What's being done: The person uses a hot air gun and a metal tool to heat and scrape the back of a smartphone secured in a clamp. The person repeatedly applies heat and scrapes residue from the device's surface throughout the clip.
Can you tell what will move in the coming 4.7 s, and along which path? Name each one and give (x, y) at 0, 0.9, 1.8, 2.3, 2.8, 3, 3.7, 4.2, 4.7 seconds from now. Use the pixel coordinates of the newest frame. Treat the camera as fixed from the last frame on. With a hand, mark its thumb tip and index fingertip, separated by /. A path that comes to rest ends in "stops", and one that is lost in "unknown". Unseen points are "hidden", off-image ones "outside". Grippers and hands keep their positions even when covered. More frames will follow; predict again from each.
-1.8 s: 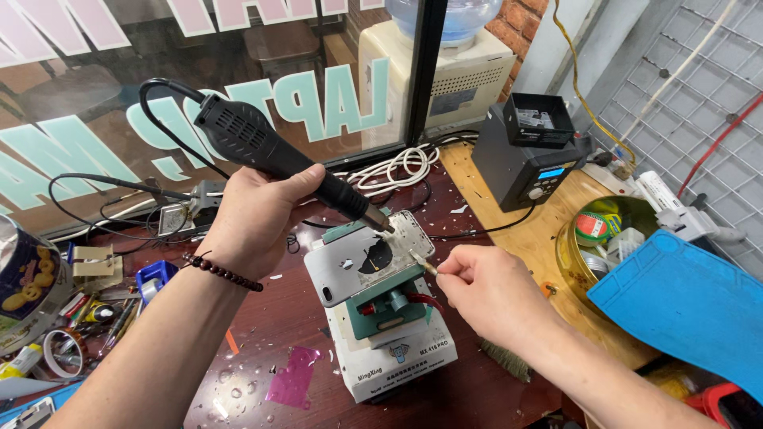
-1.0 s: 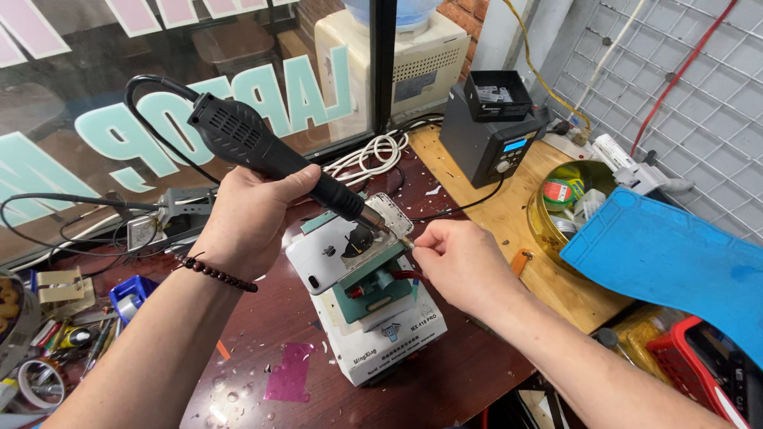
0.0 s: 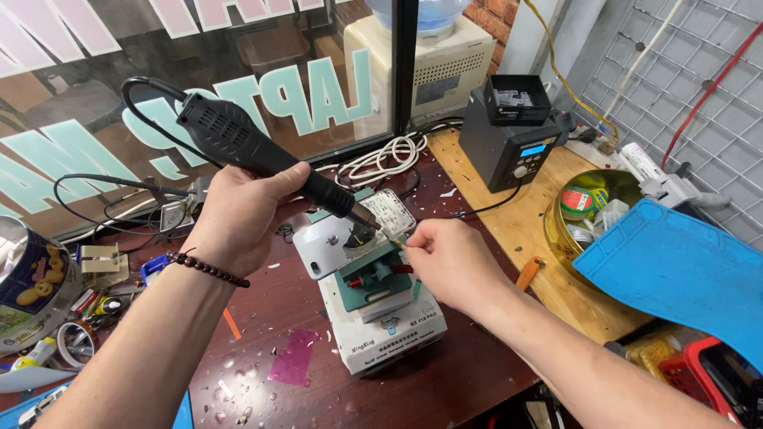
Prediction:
black hot air gun: (265, 157) (274, 144) (214, 138) (279, 109) (285, 111) (271, 104) (176, 156) (195, 158) (163, 179)
thin metal scraping tool: (402, 245) (408, 239) (404, 208) (401, 205) (397, 201) (412, 184) (452, 214) (439, 242) (374, 174)
left hand: (302, 166)/(303, 167) (303, 153)/(307, 156) (244, 144)/(247, 146) (316, 119)/(314, 122) (320, 123)/(315, 124) (307, 113)/(302, 111) (204, 169)/(203, 166) (223, 175)/(216, 164) (194, 197)/(186, 184)
right hand: (408, 249)/(409, 249) (413, 244)/(415, 247) (412, 218)/(414, 220) (406, 213)/(410, 216) (400, 210)/(403, 217) (412, 192)/(414, 199) (432, 230)/(442, 243) (422, 257)/(432, 259) (374, 183)/(392, 195)

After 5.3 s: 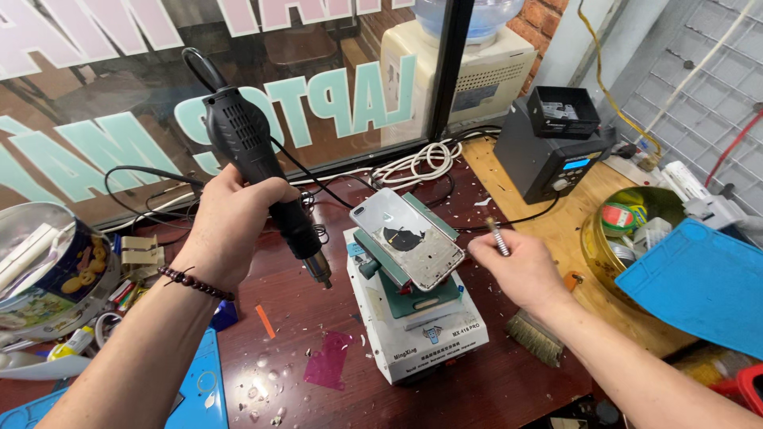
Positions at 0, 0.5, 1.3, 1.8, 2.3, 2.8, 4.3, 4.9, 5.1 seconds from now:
black hot air gun: (262, 170) (263, 158) (316, 148) (336, 151) (336, 144) (345, 136) (347, 131) stops
thin metal scraping tool: (498, 238) (488, 254) (468, 253) (461, 242) (456, 241) (458, 237) (450, 234) (451, 237) (456, 237)
left hand: (288, 193)/(279, 183) (288, 179)/(286, 169) (349, 157)/(348, 162) (364, 162)/(360, 160) (368, 157)/(363, 157) (379, 153)/(371, 152) stops
right hand: (470, 246)/(471, 253) (462, 281)/(483, 288) (479, 264)/(478, 252) (475, 248)/(470, 245) (466, 249)/(464, 253) (466, 240)/(464, 240) (462, 243)/(460, 244) (462, 243)/(459, 244) (468, 247)/(468, 246)

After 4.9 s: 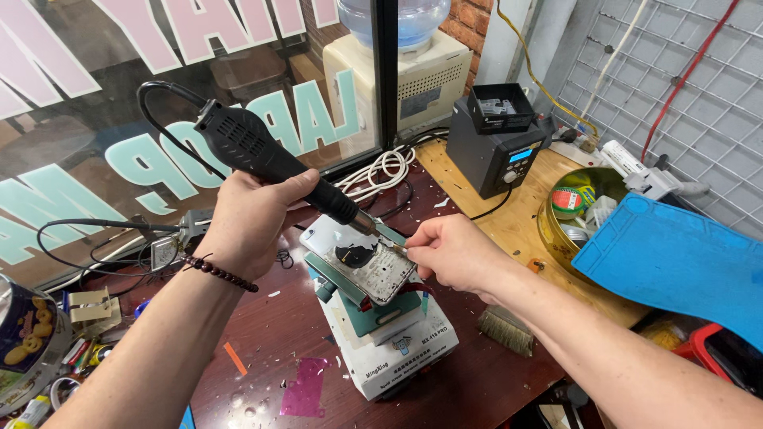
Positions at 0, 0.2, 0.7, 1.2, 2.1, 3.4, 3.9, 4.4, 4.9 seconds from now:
black hot air gun: (277, 161) (273, 162) (271, 164) (271, 163) (261, 173) (263, 164) (266, 165) (263, 166) (259, 166)
thin metal scraping tool: (399, 249) (403, 248) (398, 249) (416, 228) (406, 257) (407, 250) stops
left hand: (309, 175)/(301, 174) (307, 175)/(301, 174) (304, 176)/(301, 179) (305, 173)/(299, 172) (293, 185)/(288, 183) (297, 170)/(294, 172) (300, 174)/(297, 178) (297, 175)/(294, 182) (291, 173)/(286, 177)
right hand: (411, 253)/(408, 254) (415, 258)/(416, 255) (409, 252)/(410, 252) (423, 231)/(425, 234) (416, 261)/(418, 269) (421, 257)/(420, 258) (420, 252)/(419, 255) (417, 249)/(413, 254) (424, 253)/(423, 250)

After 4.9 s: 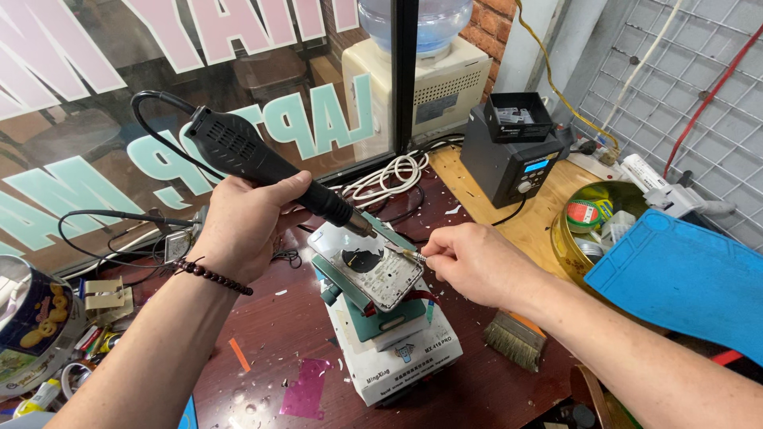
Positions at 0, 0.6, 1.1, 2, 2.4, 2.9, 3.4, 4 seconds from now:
black hot air gun: (271, 167) (274, 165) (266, 164) (277, 166) (275, 167) (272, 162) (257, 154) (262, 161)
thin metal scraping tool: (415, 256) (414, 252) (422, 242) (404, 252) (399, 254) (401, 249) (408, 233) (398, 246)
left hand: (301, 175)/(297, 179) (307, 178)/(303, 182) (299, 170)/(295, 173) (309, 178)/(306, 182) (310, 179)/(307, 182) (307, 173)/(305, 174) (293, 164)/(287, 162) (297, 174)/(291, 174)
right hand: (431, 261)/(430, 258) (430, 257)/(431, 253) (433, 248)/(433, 254) (420, 256)/(421, 263) (410, 264)/(410, 266) (411, 254)/(410, 254) (423, 238)/(424, 244) (409, 249)/(410, 252)

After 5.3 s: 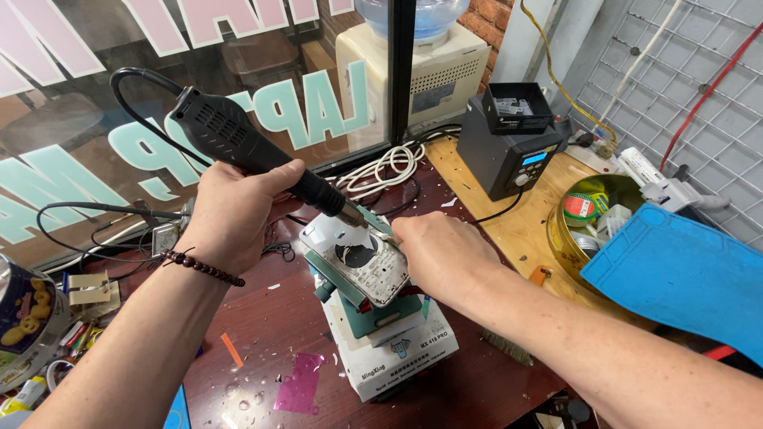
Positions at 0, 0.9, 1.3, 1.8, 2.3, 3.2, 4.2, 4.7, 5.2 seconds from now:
black hot air gun: (256, 151) (258, 148) (261, 149) (239, 150) (250, 150) (252, 147) (233, 135) (242, 150) (249, 146)
left hand: (296, 167)/(291, 172) (298, 164)/(290, 166) (301, 162)/(295, 163) (277, 159)/(268, 157) (289, 161)/(280, 157) (289, 159)/(282, 157) (272, 146)/(271, 150) (281, 159)/(269, 156) (287, 159)/(283, 160)
right hand: (412, 250)/(408, 250) (407, 239)/(403, 241) (407, 239)/(409, 242) (412, 244)/(415, 240) (404, 232)/(401, 231) (398, 233)/(401, 236) (409, 239)/(412, 234) (416, 236)/(412, 229) (414, 228)/(413, 225)

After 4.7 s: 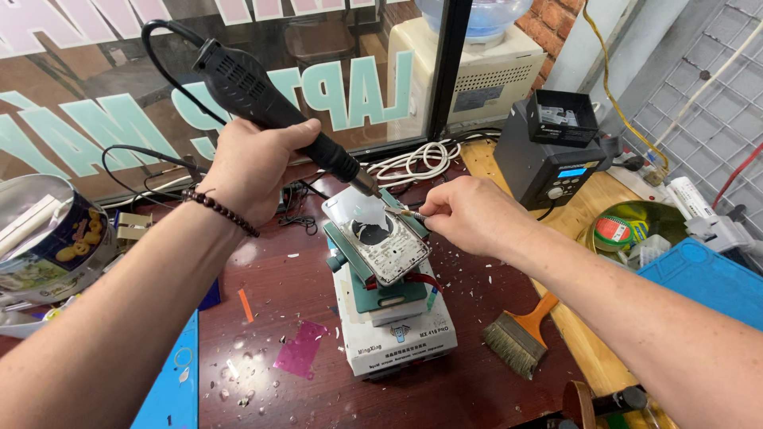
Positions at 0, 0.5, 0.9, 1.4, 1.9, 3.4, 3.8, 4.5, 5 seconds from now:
black hot air gun: (279, 112) (287, 110) (289, 113) (293, 114) (287, 114) (235, 122) (189, 157) (211, 210) (211, 212)
thin metal scraping tool: (410, 213) (409, 211) (410, 209) (406, 213) (406, 206) (419, 232) (423, 234) (413, 234) (414, 234)
left hand: (313, 125)/(303, 122) (319, 127)/(316, 129) (326, 129)/(319, 132) (331, 125)/(323, 129) (324, 126)/(311, 126) (277, 134)/(272, 137) (203, 158)/(210, 166) (227, 216)/(233, 208) (230, 220)/(237, 214)
right hand: (431, 223)/(428, 216) (431, 215)/(430, 213) (424, 218)/(424, 217) (427, 211)/(420, 213) (422, 214)/(425, 215) (439, 241)/(436, 239) (443, 244)/(439, 235) (430, 242)/(429, 244) (431, 241)/(433, 245)

